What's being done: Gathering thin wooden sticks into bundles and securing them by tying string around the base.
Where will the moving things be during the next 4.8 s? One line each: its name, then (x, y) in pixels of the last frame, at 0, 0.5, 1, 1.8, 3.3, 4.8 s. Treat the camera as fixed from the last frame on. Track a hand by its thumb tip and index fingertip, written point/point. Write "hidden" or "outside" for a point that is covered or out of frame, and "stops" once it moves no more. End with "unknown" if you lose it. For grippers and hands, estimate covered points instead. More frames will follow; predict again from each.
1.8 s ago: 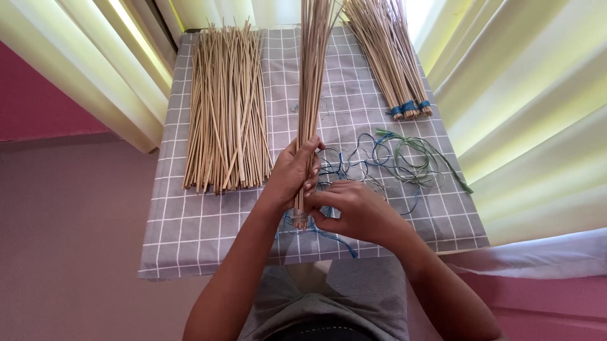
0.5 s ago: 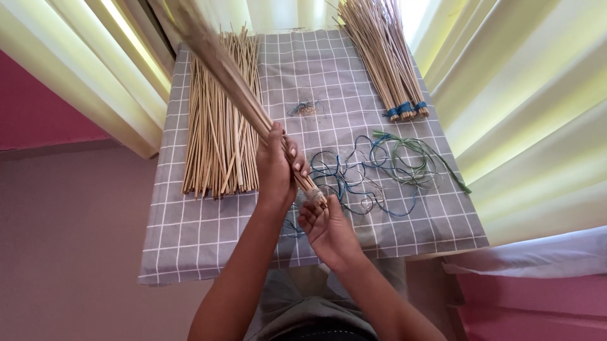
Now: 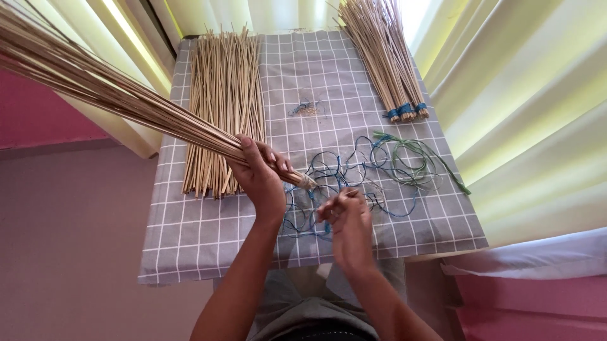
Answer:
stick bundle with pale tie: (152, 109) (155, 111) (152, 127) (117, 137) (257, 107) (226, 105)
pale grey string: (307, 183) (310, 187) (312, 184) (329, 181) hidden hidden
left hand: (245, 141)/(243, 135) (241, 143)/(252, 144) (235, 145)/(250, 144) (185, 146)/(191, 144) (294, 161)/(304, 164) (243, 118)/(221, 118)
right hand: (343, 196)/(343, 197) (351, 178)/(355, 167) (319, 196)/(321, 191) (406, 163)/(410, 163) (296, 220)/(294, 214) (249, 114)/(246, 107)

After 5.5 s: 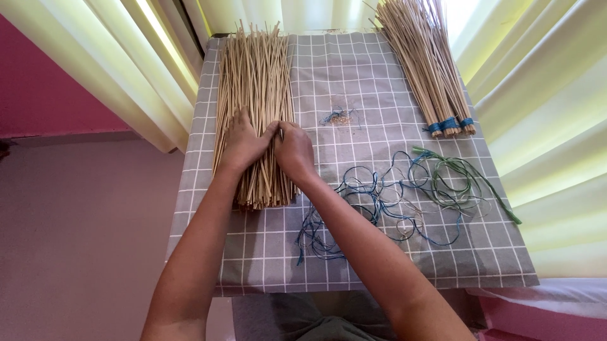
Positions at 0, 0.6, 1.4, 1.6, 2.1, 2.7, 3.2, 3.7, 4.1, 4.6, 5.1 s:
stick bundle with blue tie: (426, 68) (426, 68) (426, 68) (426, 68) (426, 68) (445, 59) (449, 88) (332, 119) (325, 116) (290, 113) (231, 112)
blue string: (449, 124) (449, 124) (449, 124) (449, 124) hidden hidden (461, 191) (354, 239) (347, 235) (348, 222) (349, 213)
left hand: (278, 119)/(245, 109) (257, 116)/(247, 108) (257, 116)/(246, 110) (279, 134)/(270, 119) (341, 194)/(343, 186) (337, 196)/(338, 192) (349, 204)/(353, 196) (358, 158)/(360, 169) (353, 158)/(353, 168) (329, 147)/(333, 156) (308, 156)/(313, 156)
right hand: (275, 136)/(274, 127) (266, 137)/(270, 126) (277, 134)/(278, 121) (381, 100)/(372, 95) (436, 109)/(458, 111) (450, 90)/(469, 91) (469, 156)/(464, 169) (371, 205)/(350, 199) (364, 232)/(348, 222) (372, 222)/(368, 217) (378, 197)/(355, 194)

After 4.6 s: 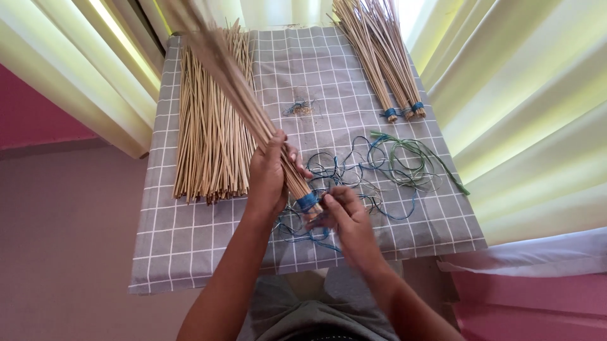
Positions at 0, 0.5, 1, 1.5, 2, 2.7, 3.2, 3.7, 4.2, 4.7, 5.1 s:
stick bundle with blue tie: (245, 102) (183, 102) (148, 106) (149, 115) (242, 107) (222, 102) (215, 92) (212, 90) (217, 94) (218, 103) hidden
blue string: (307, 202) (306, 192) (309, 191) (320, 198) hidden hidden hidden hidden hidden hidden hidden
left hand: (282, 131)/(288, 140) (260, 139)/(266, 139) (222, 127)/(231, 120) (225, 141)/(230, 135) (292, 159)/(303, 161) (250, 123)/(229, 141) (227, 109)/(210, 116) (230, 104)/(213, 112) (232, 110)/(214, 112) (238, 98)/(210, 112) (235, 104)/(209, 99)
right hand: (328, 199)/(325, 196) (332, 175)/(313, 176) (309, 191)/(305, 179) (338, 204)/(332, 190) (286, 216)/(290, 184) (235, 210)/(248, 183) (253, 169)/(254, 167) (231, 171)/(236, 159) (237, 143)/(240, 126) (234, 132)/(239, 120) (225, 138)/(235, 121)

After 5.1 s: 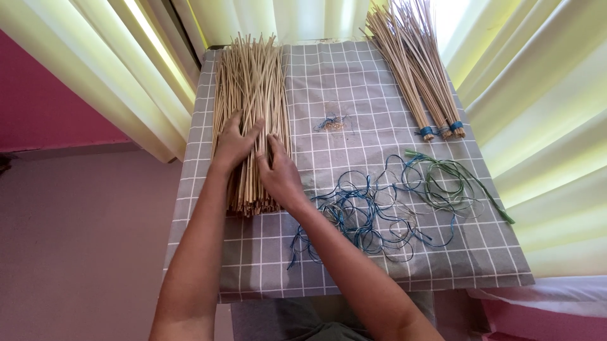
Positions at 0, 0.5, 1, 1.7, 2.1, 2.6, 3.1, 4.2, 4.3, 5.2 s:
stick bundle with blue tie: (401, 77) (401, 77) (401, 77) (401, 77) (401, 77) (401, 77) (401, 77) (401, 77) (406, 77) (437, 84)
blue string: (426, 132) (426, 132) (426, 132) (426, 132) (426, 132) (426, 132) (426, 132) (426, 132) (424, 139) (399, 218)
left hand: (269, 120)/(242, 113) (256, 121)/(241, 111) (241, 122)/(237, 114) (254, 127)/(238, 113) (243, 127)/(237, 111) (240, 127)/(232, 118) (232, 129)/(230, 121) (238, 125)/(232, 116) (243, 128)/(237, 118) (318, 194)/(323, 178)
right hand: (258, 154)/(268, 136) (259, 158)/(267, 135) (261, 157)/(263, 139) (264, 153)/(272, 136) (273, 149)/(280, 135) (280, 155)/(282, 140) (285, 158)/(285, 142) (427, 107)/(433, 112) (415, 115)/(431, 115) (454, 148)/(466, 145)

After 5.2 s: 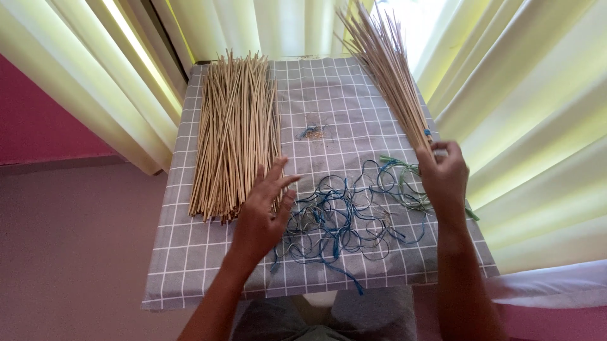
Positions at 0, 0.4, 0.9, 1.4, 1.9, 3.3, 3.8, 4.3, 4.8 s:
stick bundle with blue tie: (398, 93) (334, 140) (299, 138) (308, 136) (308, 133) (236, 132) (211, 136) (197, 132) (156, 166)
blue string: (371, 215) (360, 253) (326, 246) (313, 246) (309, 243) (320, 222) (320, 216) (317, 218) (322, 196)
left hand: (295, 190)/(299, 177) (337, 196)/(360, 181) (318, 173)/(321, 187) (323, 176)/(321, 187) (318, 173)/(302, 173) (280, 162)/(287, 171) (269, 166)/(280, 175) (265, 169)/(274, 172) (207, 167)/(216, 167)
right hand: (417, 150)/(428, 147) (356, 220)/(350, 214) (338, 232)/(333, 221) (322, 248)/(316, 243) (321, 248)/(314, 241) (349, 222)/(348, 211) (322, 235)/(326, 229) (324, 228)/(320, 197) (390, 203)/(383, 201)

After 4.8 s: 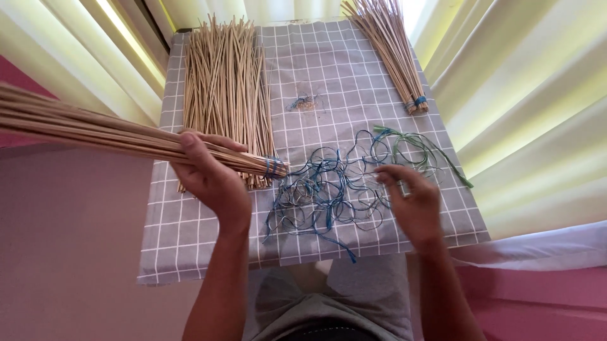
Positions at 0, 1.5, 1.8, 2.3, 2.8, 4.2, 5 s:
stick bundle with blue tie: (128, 138) (162, 122) (229, 113) (283, 110) (213, 88) (225, 101) hidden
blue string: (313, 170) (353, 190) hidden hidden hidden hidden hidden
left hand: (186, 140)/(197, 140) (244, 156)/(247, 153) (279, 165)/(288, 168) (307, 161)/(307, 161) (245, 120)/(231, 136) (246, 112)/(215, 109) (210, 96)/(200, 103)
right hand: (383, 174)/(376, 172) (381, 205)/(373, 183) (381, 190)/(376, 181) (302, 223)/(302, 222) (253, 201)/(261, 174) (281, 166)/(276, 184) (272, 109)/(278, 111)

